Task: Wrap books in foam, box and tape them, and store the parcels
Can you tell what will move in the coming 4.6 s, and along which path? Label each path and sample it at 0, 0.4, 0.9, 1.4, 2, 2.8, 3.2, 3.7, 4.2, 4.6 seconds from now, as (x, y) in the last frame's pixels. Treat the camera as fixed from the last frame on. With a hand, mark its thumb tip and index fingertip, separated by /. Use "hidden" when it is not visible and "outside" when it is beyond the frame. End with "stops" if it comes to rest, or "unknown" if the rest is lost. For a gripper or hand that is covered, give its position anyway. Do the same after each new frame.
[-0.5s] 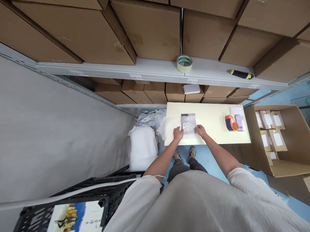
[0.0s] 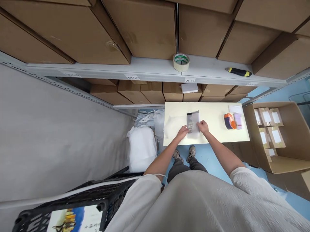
dark-covered book: (193, 122) (188, 123) (183, 125) (188, 121) (177, 126) (174, 118) (172, 111) (172, 112) (177, 115) (177, 115)
white foam sheet: (183, 128) (183, 126) (180, 128) (187, 126) (178, 129) (175, 121) (173, 114) (172, 115) (177, 117) (177, 117)
left hand: (190, 130)/(188, 126) (183, 126)/(184, 126) (179, 131)/(177, 128) (186, 130)/(186, 125) (173, 128)/(173, 128) (170, 125)/(169, 120) (171, 121)/(170, 116) (170, 125)/(171, 119) (173, 133)/(173, 127) (178, 137)/(178, 131)
right hand: (198, 123)/(200, 124) (193, 121)/(193, 125) (190, 128)/(190, 127) (191, 124)/(194, 124) (185, 129)/(186, 128) (180, 121)/(181, 122) (178, 115)/(179, 115) (182, 119)/(182, 117) (188, 126)/(186, 125) (191, 129)/(189, 128)

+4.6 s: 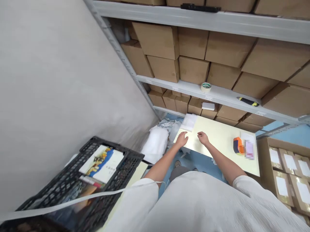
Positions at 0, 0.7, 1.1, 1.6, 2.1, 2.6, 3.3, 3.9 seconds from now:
left hand: (187, 137)/(188, 133) (124, 191)/(122, 181) outside outside outside outside outside outside
right hand: (198, 135)/(197, 134) (137, 172)/(134, 172) outside outside outside outside outside outside

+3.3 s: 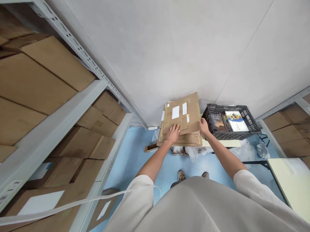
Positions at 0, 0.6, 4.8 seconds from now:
brown cardboard box with white labels: (182, 115) (213, 119) outside
left hand: (178, 131)/(179, 124) (188, 126)/(188, 121) outside
right hand: (199, 121)/(197, 119) (237, 122)/(234, 121) outside

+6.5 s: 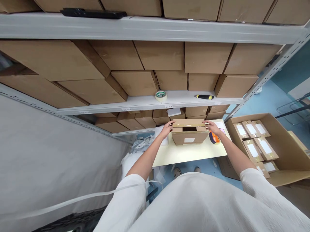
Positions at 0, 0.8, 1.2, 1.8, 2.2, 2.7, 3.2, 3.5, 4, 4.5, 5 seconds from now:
brown cardboard box with white labels: (189, 131) (190, 130) (192, 132) (187, 131) (190, 133) (190, 136) stops
orange and blue tape dispenser: (214, 138) (214, 138) (214, 138) (214, 138) (214, 138) (214, 138) (214, 138) (213, 134) (214, 135) (213, 124) (197, 128)
left hand: (174, 126)/(176, 121) (178, 127)/(176, 120) (181, 128)/(178, 120) (176, 128)/(174, 120) (178, 132)/(176, 123) (180, 134)/(178, 127) (195, 142)/(196, 134) (195, 142)/(196, 135) (195, 142)/(196, 135) (194, 141)/(196, 135) (188, 141)/(190, 135)
right hand: (205, 125)/(202, 123) (201, 128)/(201, 122) (204, 128)/(204, 122) (199, 129)/(199, 122) (202, 131)/(201, 124) (202, 135)/(200, 128) (203, 134)/(203, 128) (212, 137)/(212, 137) (212, 140)/(213, 139) (215, 128)/(213, 129) (202, 130)/(199, 129)

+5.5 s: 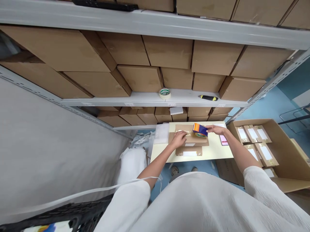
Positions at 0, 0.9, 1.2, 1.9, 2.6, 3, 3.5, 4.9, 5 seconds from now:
brown cardboard box with white labels: (189, 139) (189, 139) (189, 139) (189, 139) (189, 139) (189, 137) (188, 138) (195, 135) (195, 135)
orange and blue tape dispenser: (200, 130) (199, 130) (196, 130) (186, 129) (181, 129) (179, 128) (181, 128) (221, 131) (219, 131)
left hand: (185, 137)/(188, 133) (189, 129)/(186, 125) (188, 129)/(185, 125) (171, 129)/(168, 125) (171, 134)/(168, 131) (176, 134)/(173, 132) (179, 135)/(180, 125) (183, 140)/(182, 127) (183, 140)/(182, 127)
right hand: (206, 133)/(201, 130) (204, 133)/(200, 131) (203, 132)/(199, 130) (197, 131)/(193, 130) (195, 129)/(193, 129) (195, 129)/(193, 129) (195, 128)/(191, 126) (223, 136)/(221, 132) (221, 136)/(218, 132)

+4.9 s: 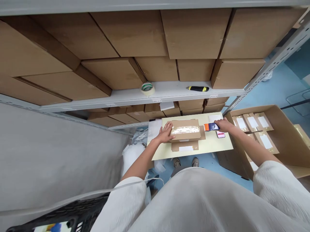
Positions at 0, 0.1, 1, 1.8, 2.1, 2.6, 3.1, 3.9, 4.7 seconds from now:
brown cardboard box with white labels: (186, 132) (186, 132) (184, 132) (185, 132) (185, 133) (183, 133) (181, 127) (181, 132) (178, 129)
orange and blue tape dispenser: (211, 127) (209, 128) (207, 131) (208, 129) (207, 129) (201, 138) stops
right hand: (217, 130)/(215, 126) (215, 130)/(213, 126) (205, 125)/(210, 129) (207, 135)/(208, 131) (206, 130)/(206, 130) (192, 128)/(199, 120) (196, 120)/(203, 112) (196, 127)/(198, 124) (205, 124)/(205, 119)

